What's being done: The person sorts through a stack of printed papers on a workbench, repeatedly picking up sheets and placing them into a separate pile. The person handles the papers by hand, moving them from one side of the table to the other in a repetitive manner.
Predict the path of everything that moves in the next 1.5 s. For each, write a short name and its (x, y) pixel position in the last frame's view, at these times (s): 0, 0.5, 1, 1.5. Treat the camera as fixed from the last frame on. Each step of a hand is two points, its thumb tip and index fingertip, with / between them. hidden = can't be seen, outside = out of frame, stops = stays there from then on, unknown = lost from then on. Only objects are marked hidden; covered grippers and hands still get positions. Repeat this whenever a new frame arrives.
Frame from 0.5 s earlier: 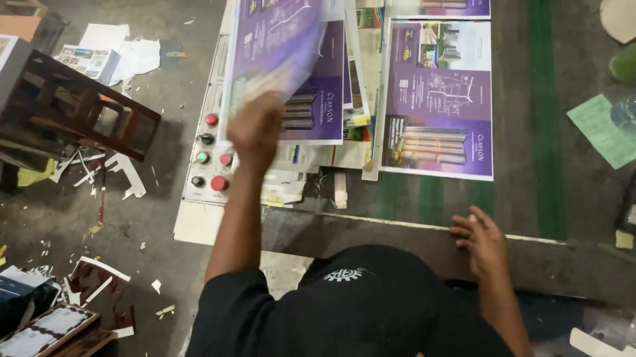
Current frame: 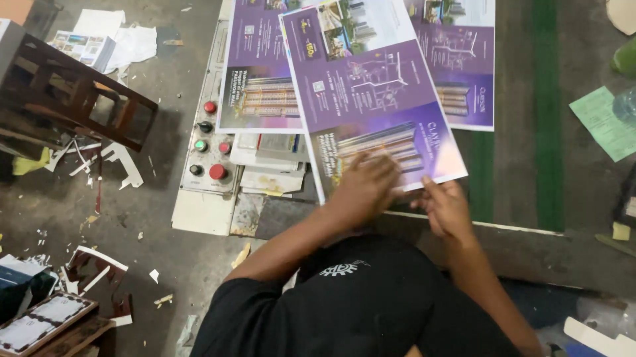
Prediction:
purple printed brochure sheet: (370, 91) (464, 134) (450, 133) (441, 85)
purple printed brochure sheet: (260, 45) (283, 34) (303, 53) (284, 38)
left hand: (392, 188)/(394, 169) (297, 117)/(293, 100) (312, 129)/(308, 112) (266, 93)/(268, 84)
right hand: (428, 179)/(423, 174) (505, 227)/(505, 218) (476, 221)/(475, 213) (473, 194)/(479, 184)

